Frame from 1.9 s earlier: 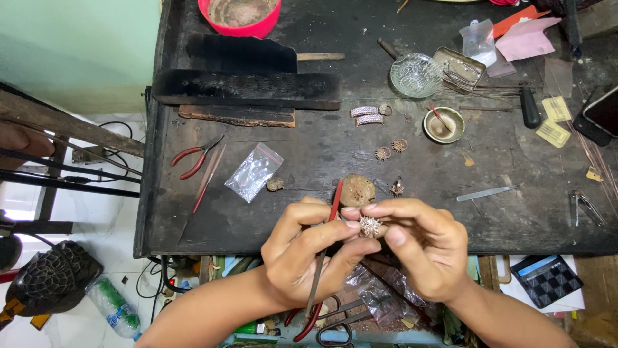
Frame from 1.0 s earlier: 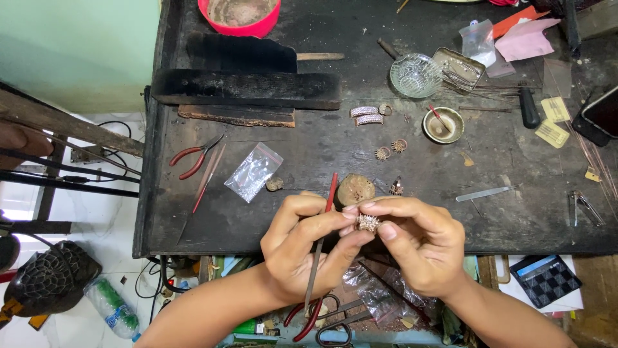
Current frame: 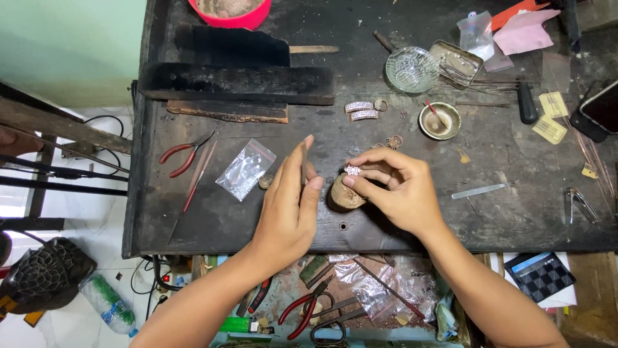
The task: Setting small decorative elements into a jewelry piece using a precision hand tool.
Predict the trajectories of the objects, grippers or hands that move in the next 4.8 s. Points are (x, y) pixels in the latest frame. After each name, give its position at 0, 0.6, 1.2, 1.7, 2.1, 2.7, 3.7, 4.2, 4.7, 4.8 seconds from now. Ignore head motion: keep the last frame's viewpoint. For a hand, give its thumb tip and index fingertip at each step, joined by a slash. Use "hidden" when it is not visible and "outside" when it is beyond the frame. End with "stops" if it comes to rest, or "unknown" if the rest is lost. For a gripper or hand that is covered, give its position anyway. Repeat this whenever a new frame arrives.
red-handled needle file: (305, 171) (328, 184) (332, 193) (333, 192) stops
left hand: (314, 177)/(308, 138) (324, 193)/(333, 161) (331, 199)/(341, 171) (332, 193)/(343, 174) (329, 193)/(339, 176) (328, 193)/(340, 175) (329, 194)/(344, 177) (324, 194)/(341, 181) stops
right hand: (346, 180)/(351, 162) (362, 171)/(362, 166) (360, 170)/(370, 173) stops

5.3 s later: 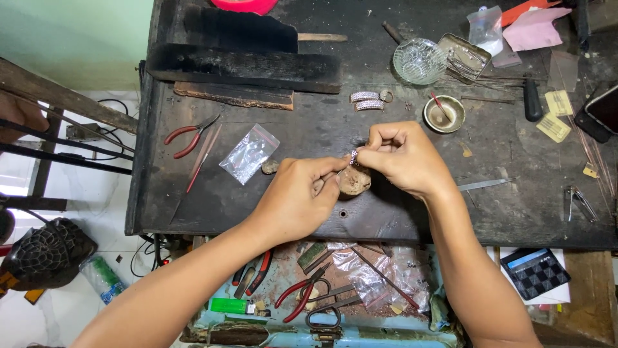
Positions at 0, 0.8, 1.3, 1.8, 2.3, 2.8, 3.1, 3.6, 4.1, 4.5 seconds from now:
ornate studded ring: (353, 156) (354, 155) (354, 154) (354, 155) (355, 155) (354, 155) (352, 156) (364, 168) (370, 191) (373, 190)
left hand: (330, 180)/(346, 168) (330, 181)/(344, 170) (331, 181)/(345, 170) (333, 178)/(346, 166) (333, 175)/(347, 165) (332, 177)/(344, 165) (341, 171)/(342, 149) (350, 176)/(350, 167) (353, 190)/(369, 180) (357, 188)/(372, 181)
right hand: (362, 155)/(372, 157) (360, 155)/(371, 157) (361, 154)/(373, 156) (359, 154)/(369, 155) (360, 153)/(370, 154) (360, 153)/(372, 156) (359, 159)/(367, 158) (377, 177)/(379, 175) (376, 208)/(389, 193) (373, 211)/(385, 180)

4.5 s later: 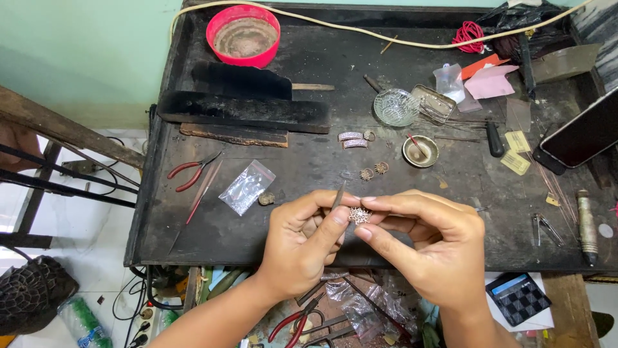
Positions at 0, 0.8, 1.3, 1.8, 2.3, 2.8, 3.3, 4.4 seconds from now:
ornate studded ring: (358, 215) (342, 189) stops
left hand: (345, 213)/(357, 207) (324, 208)/(332, 187) (323, 207)/(331, 190) (323, 207)/(333, 193) (320, 202)/(329, 193) (321, 206)/(331, 198) (321, 201)/(334, 197) (323, 200)/(335, 199)
right hand: (359, 232)/(367, 205) (337, 197)/(340, 180) (350, 195)/(340, 181) (348, 190)/(341, 184) (342, 186)/(339, 187) (343, 186)/(341, 190) (343, 187)/(341, 190) (347, 190)/(339, 190)

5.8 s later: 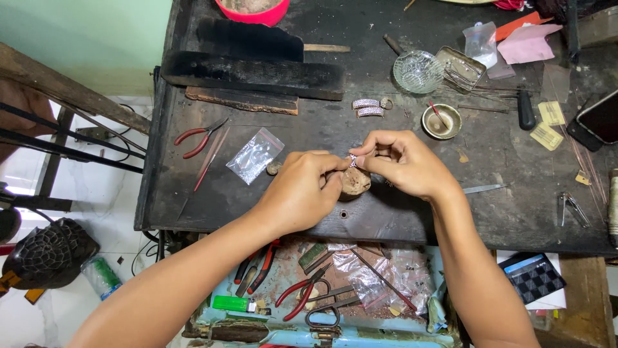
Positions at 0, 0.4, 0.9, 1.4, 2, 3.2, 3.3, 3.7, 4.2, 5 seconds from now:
red-handled needle file: (337, 172) (336, 175) (335, 169) (328, 172) stops
left hand: (334, 174)/(346, 168) (334, 179)/(343, 166) (334, 171)/(346, 154) (324, 172)/(334, 160) (318, 174)/(336, 168) (323, 178)/(335, 169) (322, 178)/(333, 167) (323, 177)/(335, 168) stops
right hand: (359, 163)/(355, 157) (361, 169)/(359, 156) (358, 167)/(353, 153) (365, 169)/(347, 150) (347, 170)/(348, 165) (350, 165)/(351, 164) stops

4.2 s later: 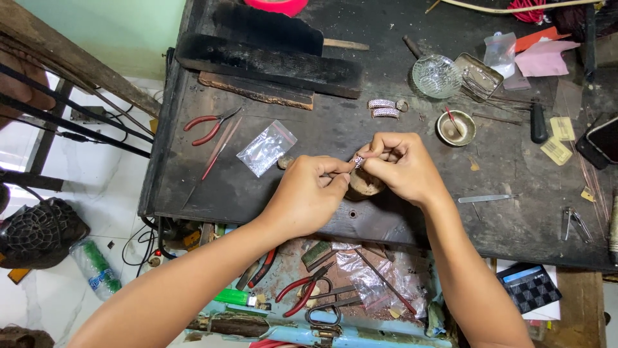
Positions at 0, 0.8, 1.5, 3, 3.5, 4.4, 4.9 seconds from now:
red-handled needle file: (346, 173) (346, 174) (347, 174) (346, 169) (370, 166) (345, 174) (342, 173)
ornate studded ring: (358, 161) (358, 161) (357, 160) (358, 163) (387, 165) (362, 164) (357, 165)
left hand: (342, 174)/(354, 169) (342, 175)/(354, 171) (343, 178)/(354, 174) (344, 172)/(354, 161) (362, 175)/(375, 156) (343, 182)/(353, 162) (340, 173)/(350, 161)
right hand: (368, 163)/(368, 163) (368, 163)/(369, 165) (367, 163)/(369, 164) (369, 167)/(368, 161) (387, 177)/(395, 156) (353, 174)/(360, 153) (361, 167)/(362, 163)

